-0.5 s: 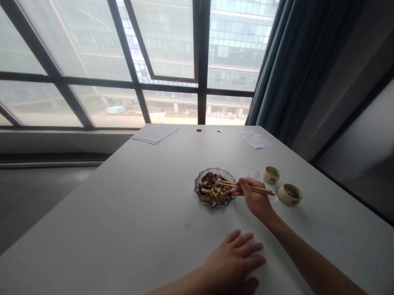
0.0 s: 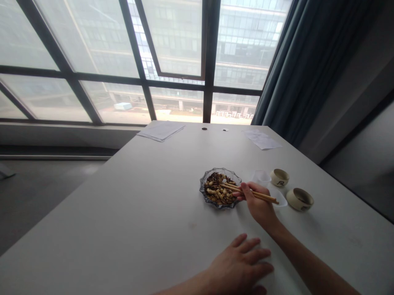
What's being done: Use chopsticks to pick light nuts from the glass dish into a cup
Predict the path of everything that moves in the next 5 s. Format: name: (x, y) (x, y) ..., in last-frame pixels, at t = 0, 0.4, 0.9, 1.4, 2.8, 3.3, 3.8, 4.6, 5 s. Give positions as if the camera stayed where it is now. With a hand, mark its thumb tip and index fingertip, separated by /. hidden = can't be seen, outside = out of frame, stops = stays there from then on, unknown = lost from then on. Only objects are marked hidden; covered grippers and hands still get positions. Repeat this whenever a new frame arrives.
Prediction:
right hand: (240, 183)/(238, 189) (243, 181)/(241, 187) (244, 182)/(240, 187) (249, 179)/(245, 187) (247, 180)/(241, 187) (245, 181)/(242, 186) (243, 182)/(241, 187) (245, 183)/(241, 189) (248, 184)/(244, 189)

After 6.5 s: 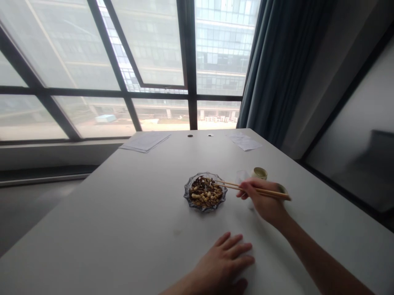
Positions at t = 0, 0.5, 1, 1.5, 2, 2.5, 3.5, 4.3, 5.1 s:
pair of wooden chopsticks: (252, 189) (219, 172) (221, 172) (221, 171) (221, 171) (217, 173) (214, 174) (231, 165) (227, 168)
left hand: (249, 287)/(256, 265) (238, 267)/(248, 260) (240, 262)/(249, 254) stops
right hand: (243, 182)/(241, 190) (207, 170)/(213, 180) (210, 169)/(214, 178) (209, 170)/(213, 178) (209, 170)/(212, 178) (206, 173)/(208, 180) (204, 173)/(208, 183) (216, 161)/(219, 172) (214, 166)/(217, 176)

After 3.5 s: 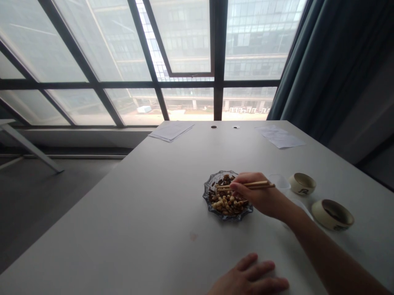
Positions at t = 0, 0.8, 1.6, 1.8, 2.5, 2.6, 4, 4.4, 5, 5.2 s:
pair of wooden chopsticks: (246, 186) (270, 176) (263, 178) (255, 182) (254, 183) (256, 181) (266, 178) (263, 178) (262, 177) (259, 179)
right hand: (231, 184)/(235, 195) (248, 167)/(251, 181) (245, 173)/(248, 185) (240, 175)/(243, 187) (238, 176)/(242, 189) (238, 176)/(241, 188) (248, 169)/(250, 184) (245, 170)/(247, 183) (244, 168)/(244, 180) (243, 170)/(243, 181)

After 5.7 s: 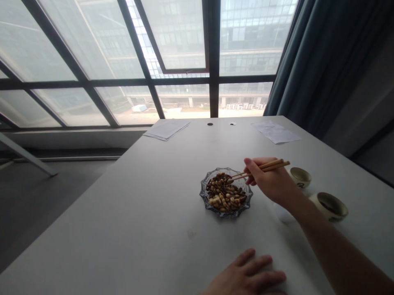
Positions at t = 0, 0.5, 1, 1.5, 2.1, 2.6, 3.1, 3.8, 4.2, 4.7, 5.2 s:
pair of wooden chopsticks: (259, 171) (255, 173) (254, 174) (253, 174) (255, 173) (251, 182) (255, 178) (251, 177) (249, 180) (253, 177) (254, 177)
right hand: (242, 161)/(244, 175) (236, 166)/(241, 181) (235, 167)/(238, 181) (235, 169)/(238, 182) (236, 167)/(236, 179) (233, 175)/(236, 189) (236, 170)/(242, 187) (234, 168)/(238, 183) (232, 171)/(237, 187) (236, 167)/(240, 183) (235, 169)/(241, 185)

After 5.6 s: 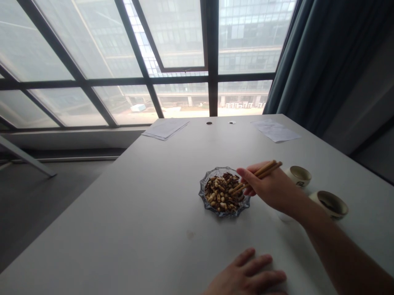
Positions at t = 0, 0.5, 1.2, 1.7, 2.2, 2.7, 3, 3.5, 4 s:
right hand: (237, 170)/(244, 186) (234, 174)/(246, 190) (234, 176)/(247, 191) (234, 176)/(248, 191) (235, 176)/(250, 190) (234, 175)/(246, 191) (234, 174)/(244, 190) (233, 177)/(244, 191) (232, 177)/(242, 192)

